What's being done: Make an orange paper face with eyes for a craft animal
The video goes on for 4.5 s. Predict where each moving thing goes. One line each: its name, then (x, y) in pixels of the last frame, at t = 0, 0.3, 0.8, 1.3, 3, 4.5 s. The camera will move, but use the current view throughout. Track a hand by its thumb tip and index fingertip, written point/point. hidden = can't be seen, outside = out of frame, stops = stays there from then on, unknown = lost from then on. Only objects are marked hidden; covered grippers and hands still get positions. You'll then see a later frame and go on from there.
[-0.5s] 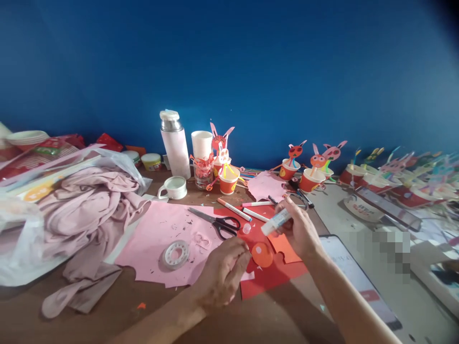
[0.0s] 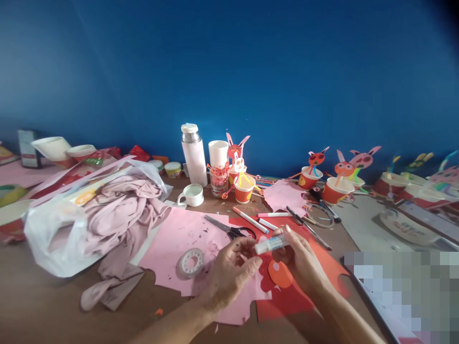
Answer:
clear glue tube: (270, 245) (262, 248) (287, 234) (287, 236) (306, 222) (308, 221)
white tape roll: (191, 262) (191, 262) (191, 262) (191, 262) (191, 262) (188, 241)
left hand: (260, 258)/(258, 247) (259, 254)/(256, 250) (222, 231)/(224, 239) (178, 240)/(181, 246) (238, 265)/(245, 270) (189, 248)/(197, 228)
right hand: (284, 226)/(274, 238) (275, 240)/(266, 247) (288, 233)/(289, 247) (290, 236)/(289, 246) (307, 220)/(306, 228) (310, 220)/(312, 232)

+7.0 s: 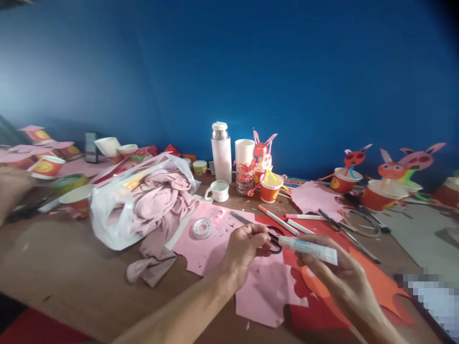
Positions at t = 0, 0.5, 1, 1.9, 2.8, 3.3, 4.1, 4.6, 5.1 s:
clear glue tube: (308, 249) (310, 249) (309, 252) (304, 262) (306, 259) (305, 261) (305, 261) (301, 262) (300, 262)
small pink paper eye: (267, 236) (268, 236) (272, 238) (275, 244) stops
left hand: (271, 237)/(266, 232) (271, 235)/(269, 235) (274, 238)/(272, 232) (275, 242)/(280, 243) (272, 253)/(288, 243) (273, 256)/(287, 246) (271, 257)/(288, 249) (268, 257)/(286, 249) (273, 252)/(286, 243)
right hand: (302, 250)/(299, 241) (306, 250)/(300, 242) (302, 256)/(298, 246) (297, 263)/(293, 253) (298, 260)/(294, 250) (298, 259)/(292, 250) (298, 262)/(293, 250) (296, 265)/(291, 252) (297, 265)/(291, 253)

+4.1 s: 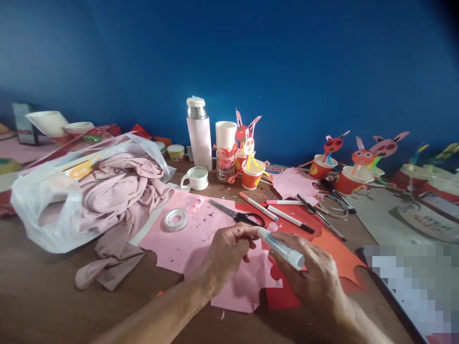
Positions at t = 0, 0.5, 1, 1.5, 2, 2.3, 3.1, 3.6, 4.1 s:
clear glue tube: (282, 248) (278, 249) (277, 250) (282, 246) (286, 245) (290, 244) (284, 249) (287, 247) (288, 245)
small pink paper eye: (257, 231) (254, 232) (255, 231) (257, 238) (258, 247) (259, 253) (260, 234) stops
left hand: (248, 246)/(266, 236) (246, 245)/(265, 236) (251, 241)/(264, 230) (256, 241)/(268, 236) (266, 253)/(271, 258) (263, 238)/(262, 253) (254, 228)/(266, 242) (257, 230)/(267, 236) (259, 230)/(269, 246)
right hand: (276, 250)/(271, 238) (273, 252)/(268, 240) (274, 252)/(269, 240) (277, 250)/(270, 240) (280, 240)/(278, 252) (287, 239)/(281, 243) (278, 248)/(273, 238) (282, 247)/(275, 238) (282, 244)/(275, 236)

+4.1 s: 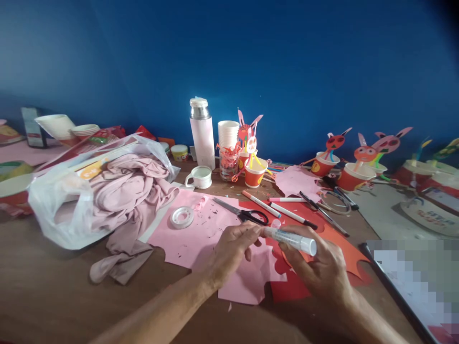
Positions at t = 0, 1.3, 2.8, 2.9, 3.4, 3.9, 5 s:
clear glue tube: (292, 240) (299, 224) (213, 215) (212, 215) (191, 227) (195, 216) (173, 219)
small pink paper eye: (263, 230) (257, 225) (163, 185) (166, 186) (188, 196) (182, 187) (193, 185)
left hand: (263, 226)/(273, 242) (257, 223)/(258, 229) (156, 184)/(166, 187) (161, 185)/(171, 188) (181, 194)/(195, 212) (183, 211)/(201, 184) (169, 193)/(193, 181)
right hand: (286, 240)/(278, 232) (293, 227)/(287, 219) (212, 219)/(213, 226) (210, 219)/(211, 224) (181, 234)/(186, 236) (193, 217)/(196, 210) (180, 226)/(182, 243)

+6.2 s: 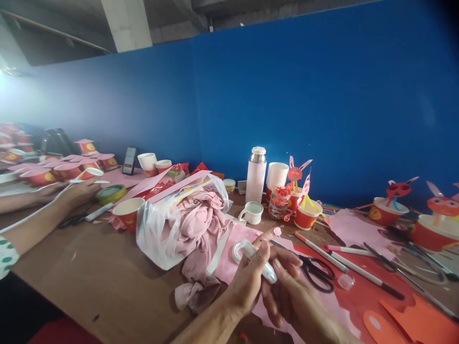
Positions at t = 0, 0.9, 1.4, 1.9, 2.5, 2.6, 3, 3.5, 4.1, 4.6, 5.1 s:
clear glue tube: (260, 262) (262, 264) (263, 260) (265, 260) (262, 257) (261, 256) (261, 256) (260, 256) (291, 233) (277, 239) hidden
small pink paper eye: (278, 231) (279, 234) (278, 231) (278, 230) (273, 229) (273, 229) (273, 227) (272, 227) (260, 222) (253, 223) (258, 223)
left hand: (264, 238)/(270, 226) (267, 241)/(269, 229) (271, 240)/(269, 231) (269, 239)/(271, 230) (265, 233)/(270, 228) (265, 232)/(269, 227) (264, 232)/(269, 228) (265, 234)/(271, 229) (266, 235)/(264, 221) (251, 226)/(256, 223) (250, 224)/(262, 222)
right hand: (273, 257)/(263, 265) (276, 255)/(266, 290) (284, 258)/(272, 293) (284, 261)/(272, 288) (271, 270)/(268, 281) (268, 271)/(266, 279) (268, 269)/(268, 276) (269, 265)/(267, 278) (288, 247)/(283, 244) (279, 253)/(276, 258) unknown

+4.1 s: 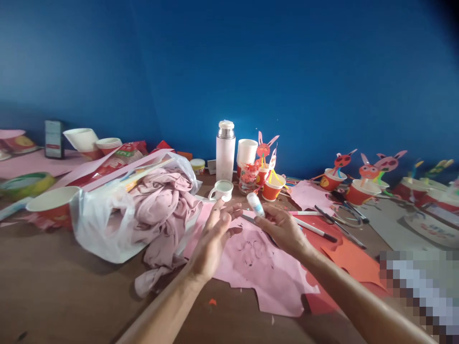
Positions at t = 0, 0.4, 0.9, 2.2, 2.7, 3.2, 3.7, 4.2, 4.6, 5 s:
clear glue tube: (256, 205) (244, 212) hidden (249, 233) (260, 243) (259, 250) (265, 222) (248, 225) (251, 219) (251, 219)
clear glue cap: (299, 237) (299, 237) (299, 237) (300, 234) (281, 239) (274, 247) (273, 213) (251, 215) stops
small pink paper eye: (225, 198) (217, 200) (223, 199) (246, 211) (252, 215) (257, 220) (218, 197) (232, 208) (245, 217) (260, 226)
left hand: (229, 210)/(230, 196) (215, 203)/(222, 200) (214, 201)/(228, 198) (253, 233)/(246, 208) (261, 243)/(252, 211) (263, 250)/(259, 218) (228, 209)/(225, 198) (233, 216)/(235, 209) (245, 226)/(249, 218) (256, 237)/(264, 227)
right hand: (253, 218)/(249, 216) (245, 224)/(243, 229) unknown

